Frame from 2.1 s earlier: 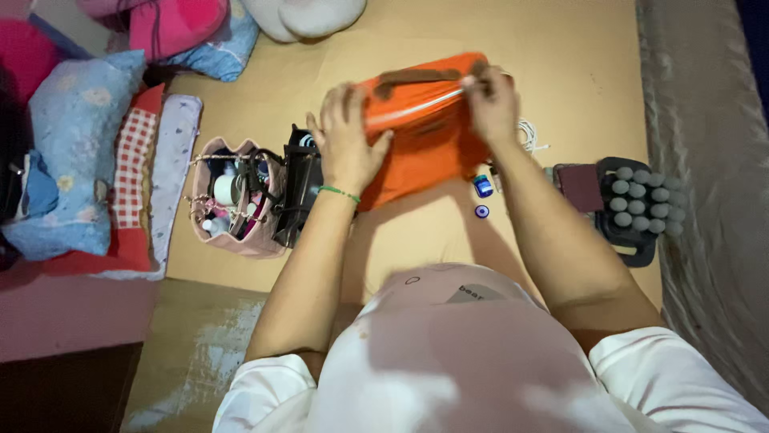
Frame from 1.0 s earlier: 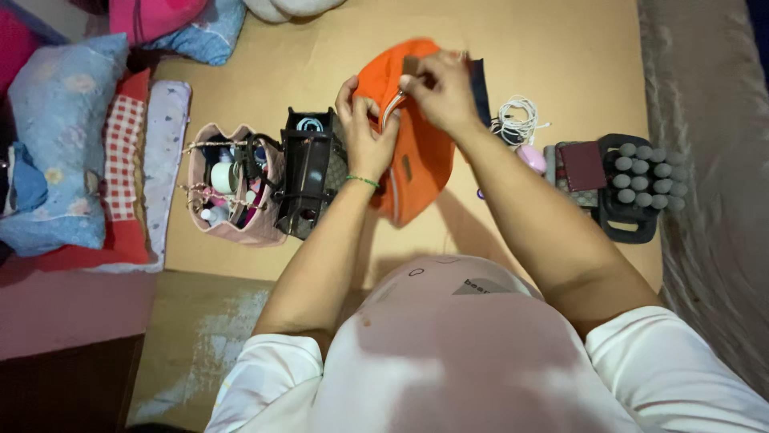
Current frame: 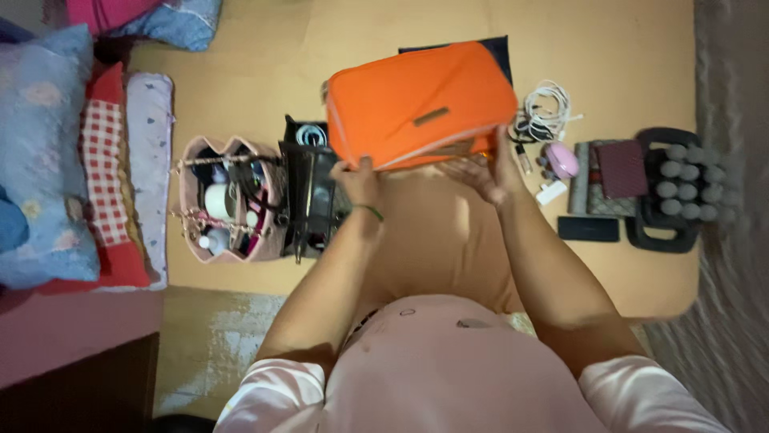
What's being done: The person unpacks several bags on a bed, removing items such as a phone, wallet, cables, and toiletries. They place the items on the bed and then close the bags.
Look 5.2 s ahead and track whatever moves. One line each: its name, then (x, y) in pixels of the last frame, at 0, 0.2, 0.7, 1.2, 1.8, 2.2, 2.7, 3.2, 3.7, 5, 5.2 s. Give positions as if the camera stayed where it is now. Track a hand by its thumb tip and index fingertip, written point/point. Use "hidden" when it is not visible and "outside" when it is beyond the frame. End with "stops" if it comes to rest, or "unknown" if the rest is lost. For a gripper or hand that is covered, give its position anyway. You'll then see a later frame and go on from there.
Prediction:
orange zippered pouch: (419, 105) (415, 76) (367, 45) (348, 83) stops
dark handbag with straps: (314, 186) (314, 186) (314, 186) (326, 149) (329, 159) (328, 180) (314, 169) (304, 173) (311, 174) stops
left hand: (363, 154)/(346, 157) (366, 125)/(346, 128) (316, 73)/(298, 73) (319, 118)/(305, 98) (328, 172)/(321, 161) (414, 183)/(414, 152) (345, 203)/(343, 186) (283, 177)/(284, 153) (309, 205)/(300, 173) (294, 207)/(305, 174) (294, 209)/(305, 173)
right hand: (502, 130)/(475, 144) (478, 106)/(467, 115) (408, 68)/(407, 76) (358, 121)/(361, 130) (411, 169)/(415, 171) (406, 190)/(411, 168) (447, 169)/(451, 147) (332, 172)/(326, 158) (328, 154)/(327, 146) (328, 181)/(332, 176) (321, 207)/(324, 202)

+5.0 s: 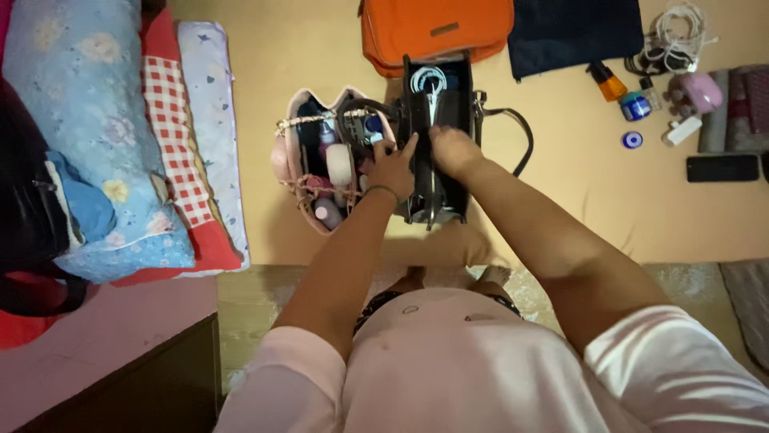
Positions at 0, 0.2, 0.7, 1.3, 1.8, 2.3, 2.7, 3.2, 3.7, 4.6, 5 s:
dark handbag with straps: (439, 142) (436, 140) (432, 140) (455, 144) (463, 152) (449, 150) (468, 154) (471, 129) (471, 129) (471, 129) (457, 149)
white charger with coiled pale blue cable: (429, 88) (429, 88) (429, 88) (429, 88) (429, 88) (451, 101) (482, 101) (589, 82) (650, 74) (633, 111) (633, 111)
left hand: (404, 176)/(415, 136) (402, 178)/(413, 135) (408, 180)/(416, 172) (415, 182)/(420, 149) (413, 181)/(423, 147) (425, 170)/(416, 151) (461, 119)/(461, 78) (564, 117)/(562, 90) (597, 106)/(593, 81) (556, 102)/(558, 91) (420, 137)/(426, 130)
right hand: (437, 143)/(438, 136) (438, 174)/(438, 168) (427, 229)/(438, 230) (499, 187)/(492, 171) (494, 218)/(497, 202) (445, 125)/(444, 114) (500, 114)/(484, 113) (607, 113)/(613, 99) (648, 95)/(644, 90) (581, 92)/(581, 77) (494, 152)/(479, 139)

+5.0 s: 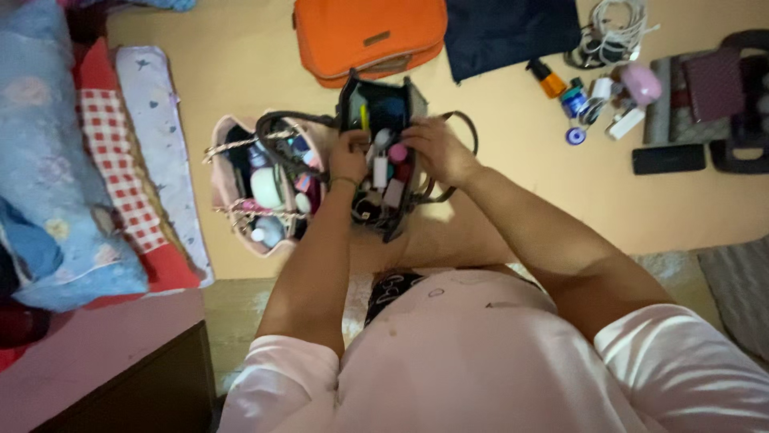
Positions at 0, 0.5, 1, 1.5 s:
white plug adapter with cord: (380, 172) (380, 172) (378, 165) (407, 122)
left hand: (359, 141)/(364, 133) (379, 185)/(377, 184) (390, 191)/(397, 182) (408, 95)/(403, 80)
right hand: (419, 153)/(402, 142) (426, 180)/(414, 158) (420, 189)/(413, 162) (460, 144)/(456, 132)

